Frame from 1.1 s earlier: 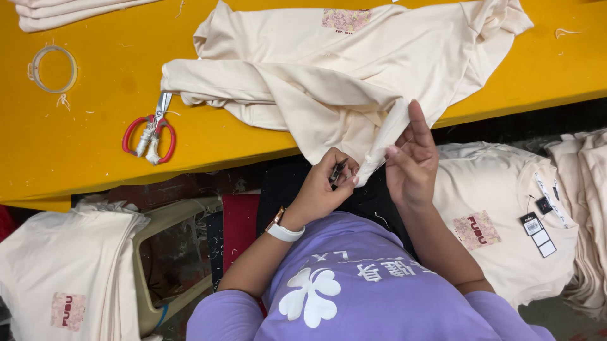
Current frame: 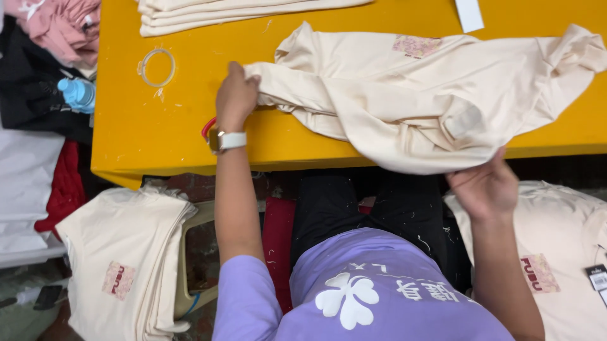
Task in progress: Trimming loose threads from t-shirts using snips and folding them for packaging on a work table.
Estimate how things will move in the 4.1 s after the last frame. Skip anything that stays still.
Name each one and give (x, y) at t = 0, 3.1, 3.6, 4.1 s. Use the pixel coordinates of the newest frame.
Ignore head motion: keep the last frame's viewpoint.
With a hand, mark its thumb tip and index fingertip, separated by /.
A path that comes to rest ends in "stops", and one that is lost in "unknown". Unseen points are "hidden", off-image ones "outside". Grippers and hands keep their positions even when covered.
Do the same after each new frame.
cream FUBU t-shirt: (427, 95) (426, 101) (419, 110) (425, 115)
left hand: (255, 76)/(243, 78) (317, 149)/(306, 133) (295, 173)/(305, 156) (308, 168)/(316, 168)

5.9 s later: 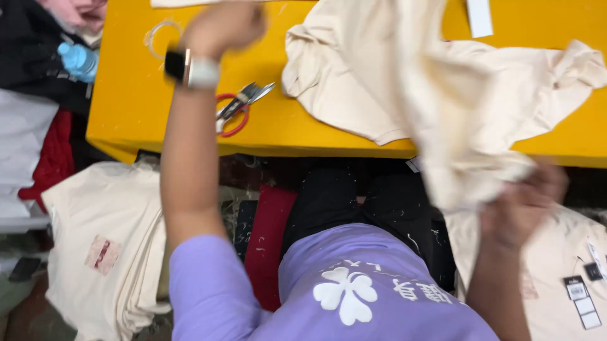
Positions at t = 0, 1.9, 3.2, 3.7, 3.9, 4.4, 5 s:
cream FUBU t-shirt: (441, 85) (423, 93) (414, 87) stops
red-handled scissors: (237, 109) (380, 183) (330, 191) (340, 172) (359, 179) (374, 173) (381, 173)
left hand: (255, 22)/(246, 31) (388, 198)/(378, 180) (333, 204)/(326, 195) (350, 185)/(348, 172) (365, 200)/(364, 176) (366, 196)/(368, 179) (369, 195)/(374, 178)
right hand: (502, 185)/(542, 167) (603, 182)/outside (426, 105)/(442, 73) (394, 140)/(418, 111) (401, 162)/(425, 130) stops

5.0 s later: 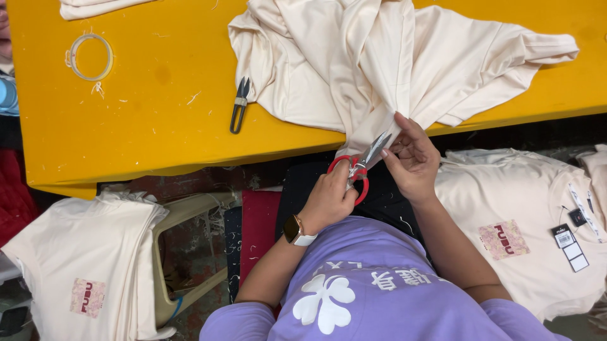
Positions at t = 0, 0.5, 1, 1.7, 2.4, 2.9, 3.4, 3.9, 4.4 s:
left hand: (351, 189)/(353, 170) (352, 186)/(352, 166) (351, 187)/(352, 166) (351, 192)/(350, 171) (350, 194)/(351, 174) (352, 196)/(350, 174) (347, 199)/(349, 184) (352, 197)/(356, 184) (354, 195)/(354, 177)
right hand: (379, 150)/(400, 116) (379, 147)/(396, 114) (378, 147)/(395, 114) (377, 152)/(393, 120) (378, 154)/(393, 122) (374, 154)/(390, 121) (379, 152)/(395, 124) stops

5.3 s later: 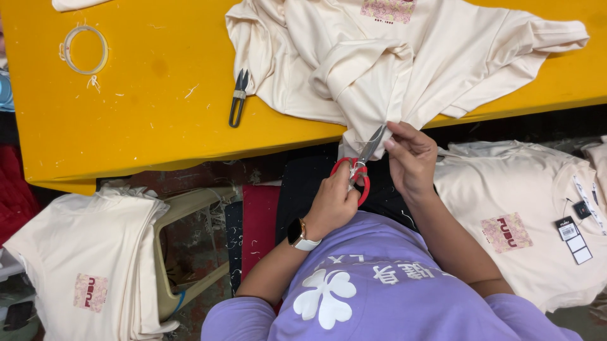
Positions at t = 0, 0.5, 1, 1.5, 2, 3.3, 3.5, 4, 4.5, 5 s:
left hand: (349, 191)/(355, 179) (353, 189)/(353, 175) (353, 191)/(353, 171) (351, 190)/(353, 174) (352, 189)/(355, 174) (355, 184)/(358, 169) (357, 183)/(356, 166) (353, 187)/(357, 174) (353, 189)/(358, 177) (355, 190)/(361, 179)
right hand: (387, 143)/(395, 121) (374, 151)/(391, 114) (383, 148)/(398, 118) (387, 145)/(400, 119) (392, 140)/(401, 117) (390, 138)/(405, 112) (385, 142)/(404, 108) (386, 141)/(401, 112) (389, 142)/(403, 115) (384, 150)/(402, 119)

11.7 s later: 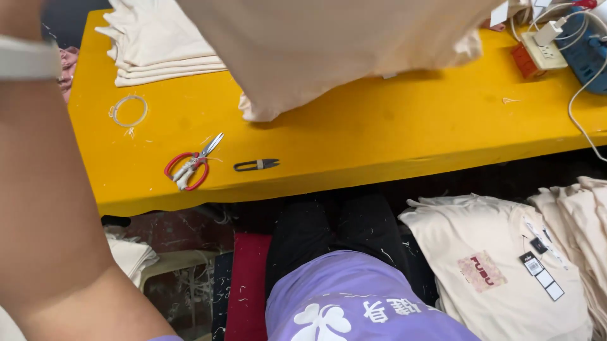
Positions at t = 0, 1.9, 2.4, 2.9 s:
cream FUBU t-shirt: (337, 38) (354, 94) stops
black thread snips: (256, 165) (246, 173) (219, 141) (198, 145)
left hand: (198, 117)/(193, 124) (252, 186)/(254, 162) (219, 129)/(208, 119) (251, 74)/(240, 71)

